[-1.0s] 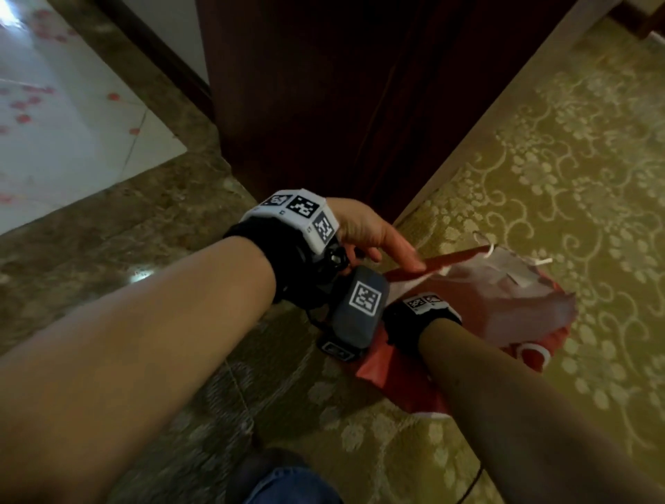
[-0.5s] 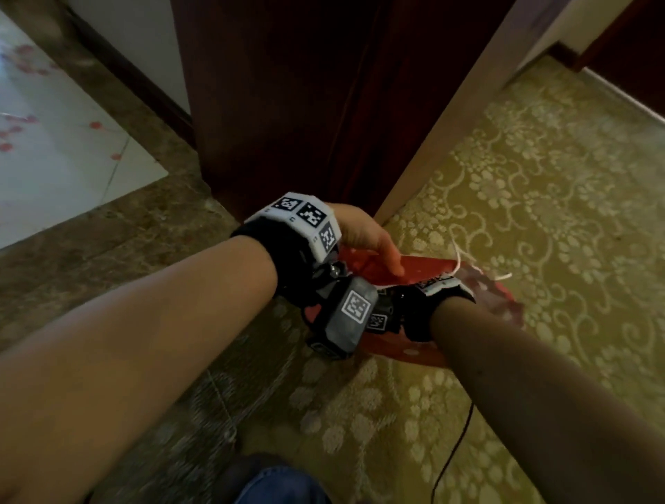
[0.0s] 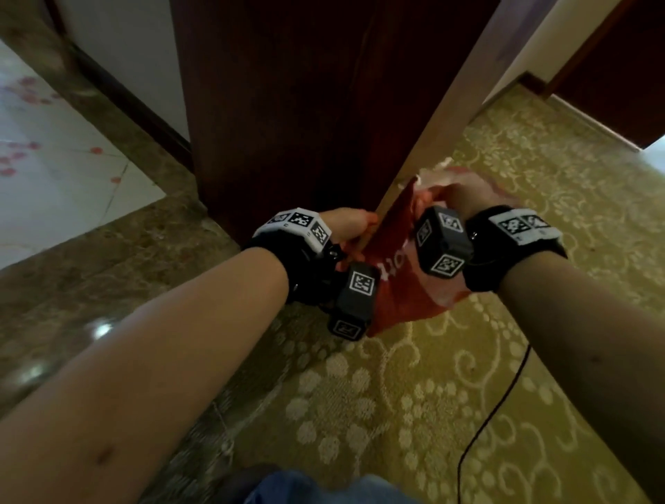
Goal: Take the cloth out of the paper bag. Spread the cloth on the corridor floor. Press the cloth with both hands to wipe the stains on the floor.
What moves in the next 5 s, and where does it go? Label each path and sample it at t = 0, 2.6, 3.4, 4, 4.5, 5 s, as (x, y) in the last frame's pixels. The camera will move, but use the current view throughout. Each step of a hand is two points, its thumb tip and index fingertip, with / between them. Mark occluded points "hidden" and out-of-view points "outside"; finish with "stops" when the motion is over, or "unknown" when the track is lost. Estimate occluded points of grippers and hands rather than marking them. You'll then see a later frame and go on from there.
orange cloth: (425, 200) outside outside outside outside outside
left hand: (380, 222)/(381, 242) outside outside outside outside outside
right hand: (428, 187)/(423, 189) outside outside outside outside outside

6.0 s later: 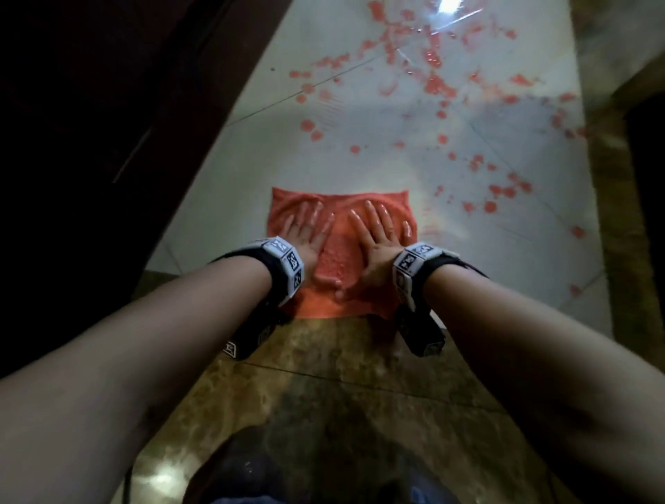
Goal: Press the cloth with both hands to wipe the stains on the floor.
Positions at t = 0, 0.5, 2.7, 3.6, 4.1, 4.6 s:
orange cloth: (341, 253) (452, 295) (547, 228) (533, 208) (493, 196) (400, 157)
left hand: (336, 282)/(328, 213) (438, 336)/(450, 258) (539, 259)/(551, 195) (501, 230)/(541, 176) (466, 216)/(499, 161) (390, 179)/(398, 114)
right hand: (336, 295)/(351, 211) (438, 342)/(477, 259) (568, 209)/(569, 192) (549, 204)/(570, 174) (479, 219)/(528, 171) (401, 187)/(424, 125)

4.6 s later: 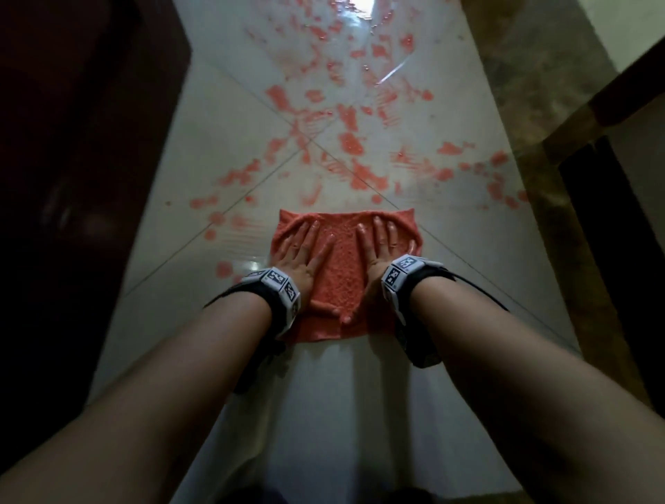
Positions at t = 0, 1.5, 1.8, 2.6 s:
orange cloth: (343, 274) (223, 176) (242, 186) (378, 180)
left hand: (337, 310)/(330, 231) (227, 207)/(198, 139) (251, 214)/(216, 149) (383, 211)/(361, 145)
right hand: (352, 304)/(362, 226) (232, 196)/(224, 136) (253, 228)/(251, 149) (381, 221)/(391, 145)

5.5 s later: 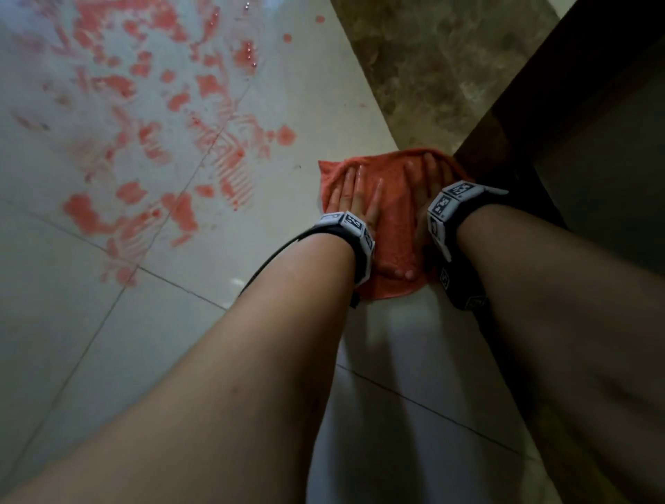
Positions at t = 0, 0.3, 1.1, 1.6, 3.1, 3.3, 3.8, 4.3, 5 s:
orange cloth: hidden hidden hidden (238, 158) (118, 229) (83, 236) (38, 226) (38, 183) (77, 133)

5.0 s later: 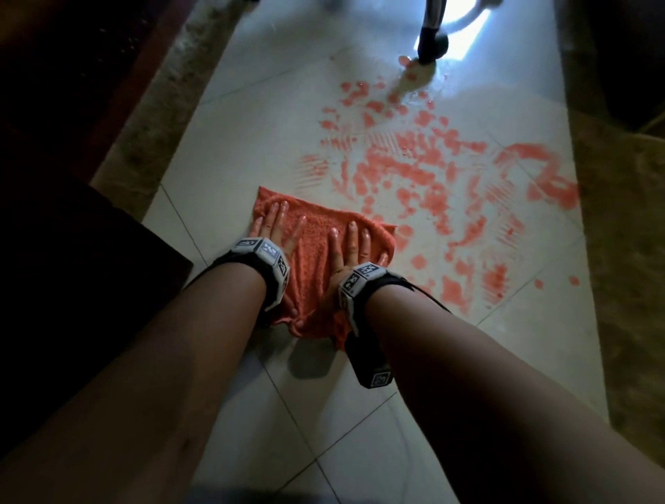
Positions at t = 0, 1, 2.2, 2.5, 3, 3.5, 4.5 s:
orange cloth: (315, 265) (320, 256) (376, 241) (441, 280) (499, 314) (500, 261) (603, 358)
left hand: (299, 306)/(296, 213) (331, 268)/(308, 215) (381, 253)/(367, 201) (444, 298)/(432, 243) (491, 335)/(498, 276) (497, 283)/(495, 229) (598, 383)/(617, 331)
right hand: (313, 298)/(334, 232) (312, 294)/(333, 217) (370, 285)/(386, 213) (444, 328)/(455, 249) (495, 363)/(524, 284) (500, 294)/(520, 225) (614, 355)/(645, 344)

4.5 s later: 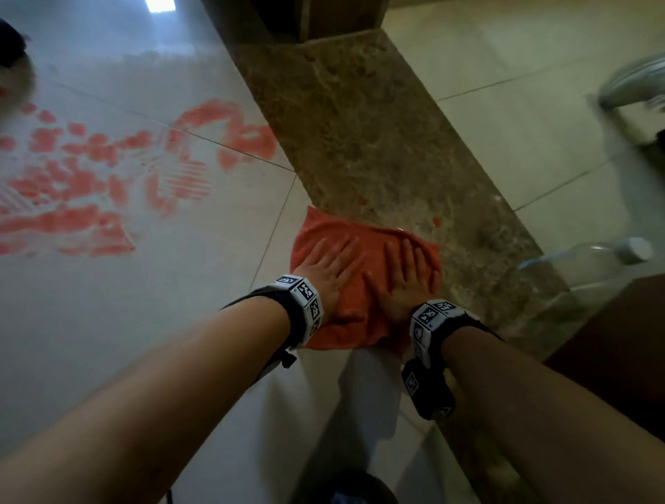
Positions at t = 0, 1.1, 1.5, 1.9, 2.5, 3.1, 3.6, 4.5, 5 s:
orange cloth: (363, 281) (205, 200) (128, 222) (129, 245) (91, 210) (17, 244) outside outside outside
left hand: (363, 311)/(360, 250) (207, 218)/(180, 165) (126, 238)/(99, 183) (120, 261)/(91, 207) (87, 232)/(46, 183) (32, 257)/outside outside outside outside
right hand: (368, 273)/(389, 243) (198, 188)/(222, 149) (124, 215)/(155, 170) (113, 230)/(162, 192) (73, 203)/(96, 151) (6, 246)/(21, 183) outside outside outside

